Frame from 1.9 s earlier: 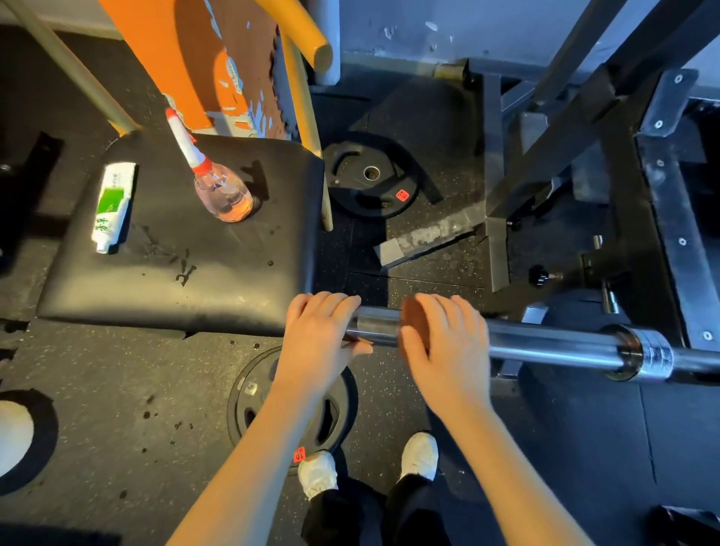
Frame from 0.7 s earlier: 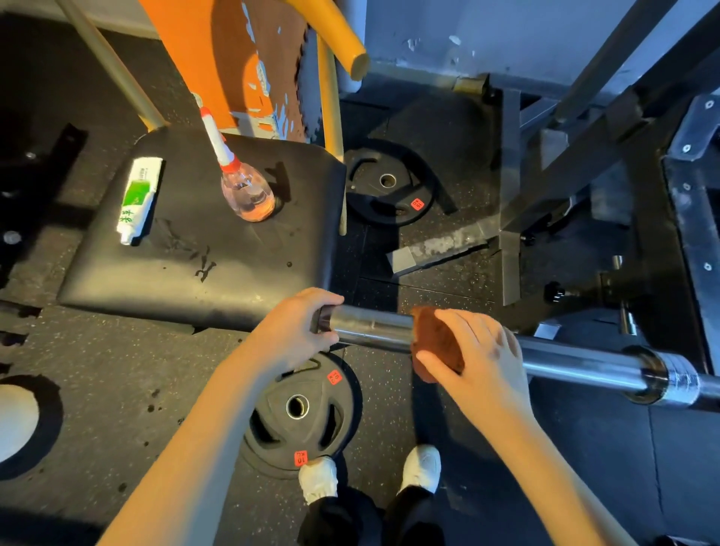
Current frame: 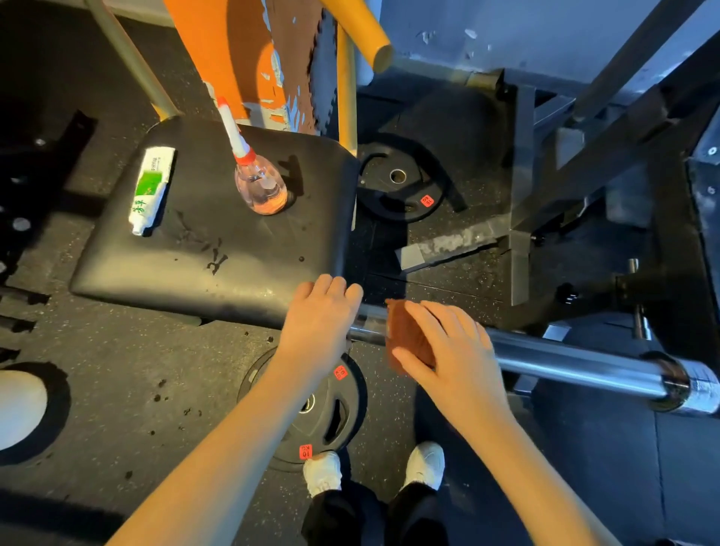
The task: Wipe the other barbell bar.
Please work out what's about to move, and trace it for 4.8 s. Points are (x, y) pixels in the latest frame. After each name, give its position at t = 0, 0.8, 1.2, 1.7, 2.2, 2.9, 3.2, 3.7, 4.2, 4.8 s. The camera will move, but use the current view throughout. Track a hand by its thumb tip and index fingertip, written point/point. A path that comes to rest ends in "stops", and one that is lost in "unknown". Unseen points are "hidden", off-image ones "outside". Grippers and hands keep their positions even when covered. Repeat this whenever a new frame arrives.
brown cleaning cloth: (407, 334) (399, 329) (401, 329) (403, 333) (409, 337) (413, 325) (426, 336) (443, 338) (427, 333) (429, 326)
unloaded chrome barbell: (542, 358) (545, 360) (548, 359) (545, 360) (541, 358) (544, 359) (546, 359) (553, 361) (546, 359) (566, 363)
left hand: (349, 326)/(356, 291) (355, 338)/(357, 302) (352, 343)/(353, 312) (358, 347)/(359, 299) (353, 332)/(356, 294) (361, 338)/(359, 297) (363, 342)/(364, 293) (355, 334)/(364, 286) (356, 332)/(360, 297) (432, 340)/(416, 298)
right hand: (397, 345)/(410, 306) (394, 340)/(400, 308) (392, 342)/(407, 307) (394, 344)/(402, 303) (400, 348)/(409, 307) (411, 306)/(416, 300) (417, 344)/(431, 305) (432, 345)/(450, 306) (409, 348)/(436, 307) (444, 348)/(457, 321)

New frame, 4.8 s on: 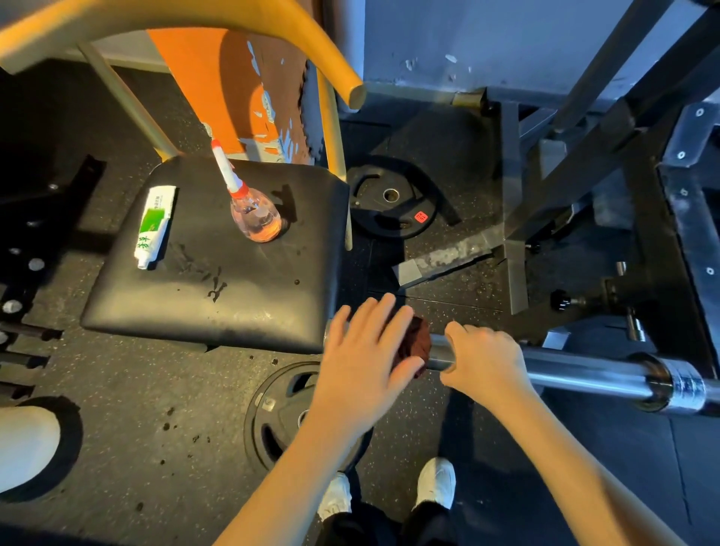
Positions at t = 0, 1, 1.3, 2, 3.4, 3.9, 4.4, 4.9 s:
brown cleaning cloth: (414, 340) (390, 326) (385, 324) (400, 327) (386, 324) (370, 327) (378, 327) (374, 319)
unloaded chrome barbell: (547, 368) (548, 368) (548, 368) (563, 371) (589, 374) (567, 372) (595, 373) (582, 373)
left hand: (416, 354)/(401, 313) (398, 322)/(378, 323) (386, 322)/(372, 319) (405, 322)/(388, 323) (382, 326)/(375, 328) (368, 314)/(358, 315) (374, 319)/(365, 317) (367, 313)/(358, 320)
right hand: (434, 361)/(445, 333) (438, 370)/(446, 338) (447, 369)/(457, 343) (459, 385)/(471, 353) (453, 378)/(463, 343) (468, 383)/(480, 355) (474, 373)/(482, 342) (486, 374)/(496, 342)

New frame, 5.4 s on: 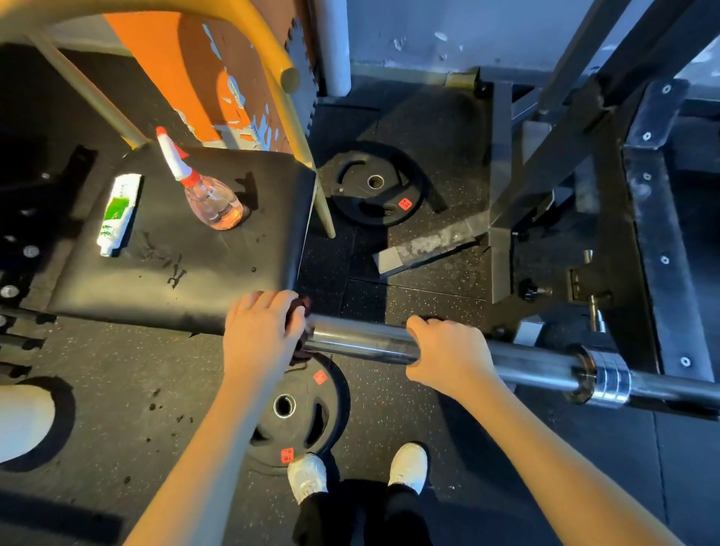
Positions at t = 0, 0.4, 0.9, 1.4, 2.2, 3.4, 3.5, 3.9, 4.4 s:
brown cleaning cloth: (299, 315) (359, 328) (336, 337) (340, 332) (461, 343) (540, 362) (538, 357) (524, 354) (443, 342)
unloaded chrome barbell: (512, 364) (508, 363) (475, 357) (474, 355) (542, 365) (499, 360) (495, 359) (486, 358) (527, 365)
left hand: (299, 307)/(293, 305) (351, 329)/(350, 307) (292, 322)/(290, 296) (299, 338)/(296, 307) (348, 356)/(341, 320) (347, 353)/(339, 318) (347, 352)/(339, 317) (348, 354)/(339, 319) (350, 359)/(340, 321)
right hand: (404, 358)/(411, 328) (396, 371)/(410, 323) (328, 343)/(343, 304) (342, 348)/(349, 309) (456, 341)/(470, 325) (529, 383)/(548, 352) (527, 373)/(551, 353) (513, 357)/(540, 341) (435, 345)/(459, 328)

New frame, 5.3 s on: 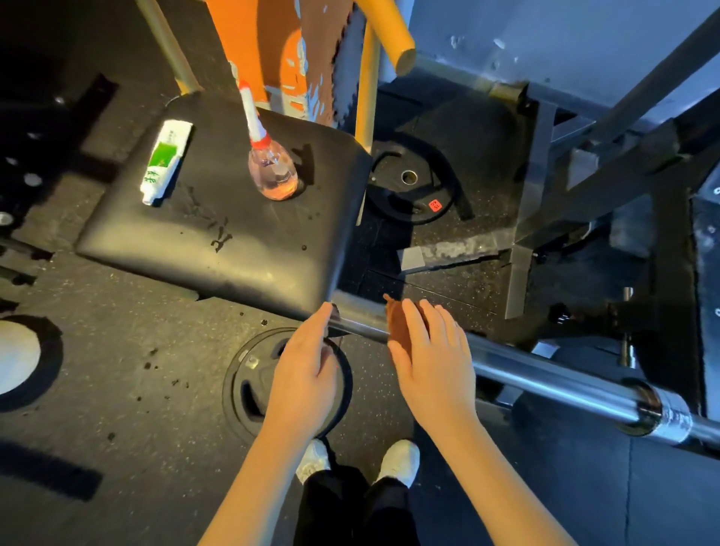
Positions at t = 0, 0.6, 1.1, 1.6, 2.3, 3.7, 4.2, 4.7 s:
brown cleaning cloth: (397, 323) (311, 296) (346, 317) (574, 423) outside outside outside outside
unloaded chrome barbell: (531, 374) (514, 368) (599, 369) (599, 369) (599, 369) (524, 381) (527, 367) (534, 358)
left hand: (326, 344)/(327, 299) (275, 335)/(266, 305) (242, 336)/(244, 309) (417, 381)/(416, 355) outside outside/(677, 346) outside/(683, 319) outside/(685, 304)
right hand: (393, 346)/(411, 306) (303, 321)/(313, 297) (343, 298)/(350, 262) (598, 394)/(608, 346) outside outside outside outside

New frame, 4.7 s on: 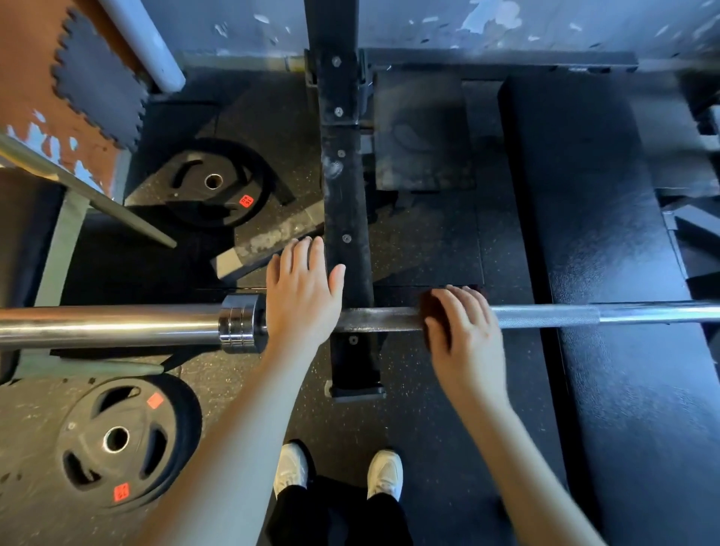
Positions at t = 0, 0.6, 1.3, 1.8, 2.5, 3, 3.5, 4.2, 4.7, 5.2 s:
brown cleaning cloth: (435, 313) (415, 281) (452, 286) (434, 286) (349, 290) (333, 281) (306, 286) (293, 294) (291, 291) (331, 308)
unloaded chrome barbell: (374, 320) (342, 304) (373, 314) (358, 314) (331, 312) (306, 310) (293, 306) (306, 305) (311, 305) (323, 301)
left hand: (336, 265)/(311, 242) (331, 236)/(306, 224) (326, 234)/(305, 225) (308, 240)/(282, 230) (285, 230)/(276, 227) (246, 249)/(256, 261) (241, 248)/(256, 250) (264, 317)/(255, 248) stops
right hand: (437, 315)/(439, 293) (373, 299)/(376, 274) (434, 289)/(451, 273) (428, 302)/(447, 269) (347, 307)/(348, 276) (324, 317)/(318, 281) (297, 316)/(293, 271) (299, 318)/(303, 272) (294, 320)/(297, 280) (339, 340)/(324, 271)

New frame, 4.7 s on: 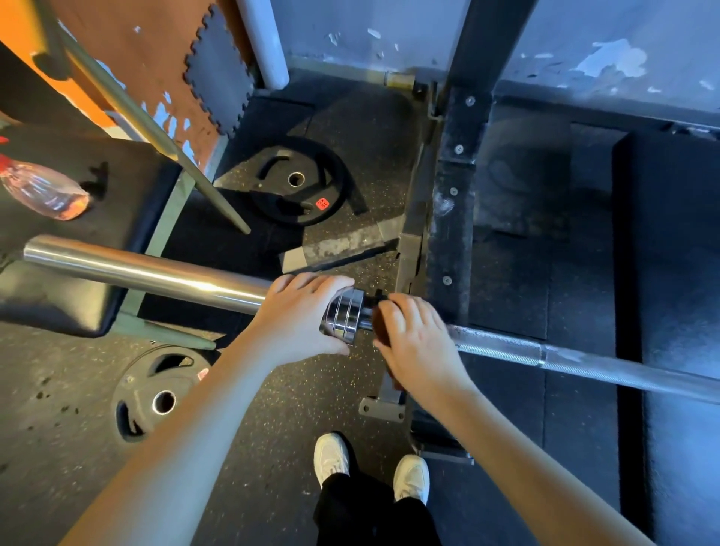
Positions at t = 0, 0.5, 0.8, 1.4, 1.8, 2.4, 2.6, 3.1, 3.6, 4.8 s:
brown cleaning cloth: (381, 321) (421, 348) (377, 341) (415, 343) (397, 340) (484, 348) (435, 319) (459, 325) (460, 315) (556, 343)
unloaded chrome barbell: (364, 319) (375, 321) (353, 316) (379, 321) (370, 319) (394, 325) (395, 320) (422, 316) (415, 307) (486, 318)
left hand: (355, 345)/(355, 271) (356, 345)/(355, 271) (356, 345)/(355, 269) (354, 345)/(354, 271) (353, 338)/(360, 275) (352, 339)/(357, 272) (353, 343)/(359, 262) (383, 277)/(365, 256) (379, 248)/(362, 239) (475, 267)/(454, 240)
right hand: (378, 350)/(390, 311) (422, 383)/(421, 310) (366, 342)/(370, 297) (421, 358)/(427, 318) (398, 348)/(405, 312) (492, 364)/(502, 334) (434, 352)/(442, 315) (457, 341)/(471, 309) (457, 328)/(472, 302) (564, 335)/(577, 320)

